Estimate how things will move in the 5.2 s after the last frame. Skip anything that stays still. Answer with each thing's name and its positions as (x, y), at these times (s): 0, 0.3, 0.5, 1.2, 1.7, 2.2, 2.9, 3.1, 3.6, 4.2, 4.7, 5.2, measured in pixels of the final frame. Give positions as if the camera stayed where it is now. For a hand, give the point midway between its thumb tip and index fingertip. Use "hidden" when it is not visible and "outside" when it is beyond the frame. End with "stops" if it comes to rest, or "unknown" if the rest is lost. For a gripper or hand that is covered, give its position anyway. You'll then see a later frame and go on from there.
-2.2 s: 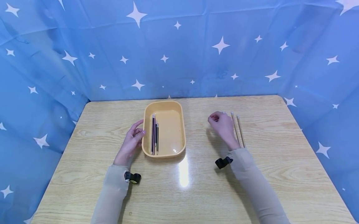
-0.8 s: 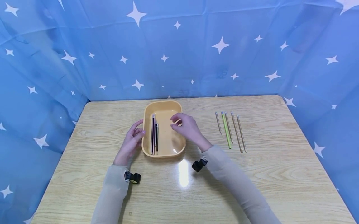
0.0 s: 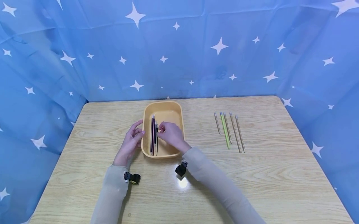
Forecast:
dark green pencil: (157, 139) (157, 139) (157, 140) (159, 139) (161, 138) (163, 136) (164, 135) (163, 133) (162, 132) (160, 130) (168, 127) (180, 124)
right hand: (163, 132) (160, 135) (160, 134) (162, 135) (165, 135) (168, 136) (168, 135) (167, 133) (165, 132) (164, 131) (172, 128) (184, 124)

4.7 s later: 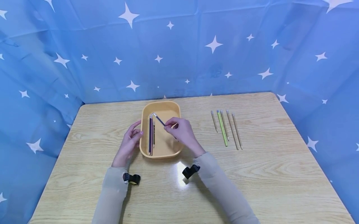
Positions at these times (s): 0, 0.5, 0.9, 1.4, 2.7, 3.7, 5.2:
dark green pencil: (165, 126) (177, 123) (185, 123) (199, 123) (210, 124) stops
right hand: (169, 127) (180, 122) (189, 122) (203, 122) (215, 124) (215, 123) (177, 125)

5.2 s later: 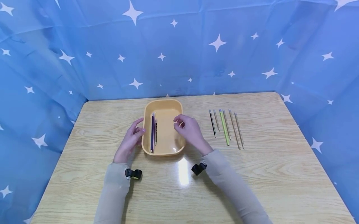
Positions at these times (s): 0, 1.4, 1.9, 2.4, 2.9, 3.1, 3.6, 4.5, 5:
short black patterned pencil: (156, 132) (156, 132) (156, 132) (159, 132) (161, 130) (161, 130) (161, 129) (160, 126) (159, 123)
right hand: (179, 123) (161, 130) (162, 132) (163, 130) (165, 127) (164, 127) (165, 128) (163, 126) (164, 124)

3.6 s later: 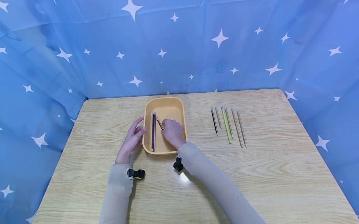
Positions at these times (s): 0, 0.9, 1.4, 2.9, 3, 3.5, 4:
short black patterned pencil: (162, 128) (161, 125) (160, 122) (191, 113) (194, 113) (206, 116) (209, 119)
right hand: (166, 127) (163, 125) (165, 122) (196, 113) (199, 114) (210, 117) (214, 119)

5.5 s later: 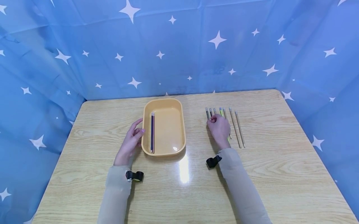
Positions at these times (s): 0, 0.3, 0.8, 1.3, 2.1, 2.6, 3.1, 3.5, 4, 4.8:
right hand: (214, 120) (213, 119) (201, 113) (189, 113) (168, 114) (160, 117) (157, 115) (158, 116) (159, 120) (159, 117)

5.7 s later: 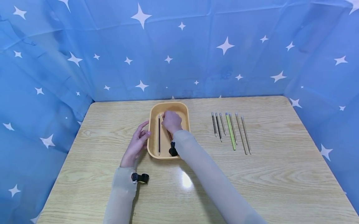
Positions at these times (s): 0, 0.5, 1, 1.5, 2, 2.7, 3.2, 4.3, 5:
long red pencil: (168, 134) (168, 131) (169, 129) (169, 121) (177, 111) (196, 112) (208, 123) (211, 130) (211, 131)
right hand: (168, 121) (166, 117) (164, 111) (165, 104) (174, 95) (196, 95) (208, 106) (213, 117) (213, 116)

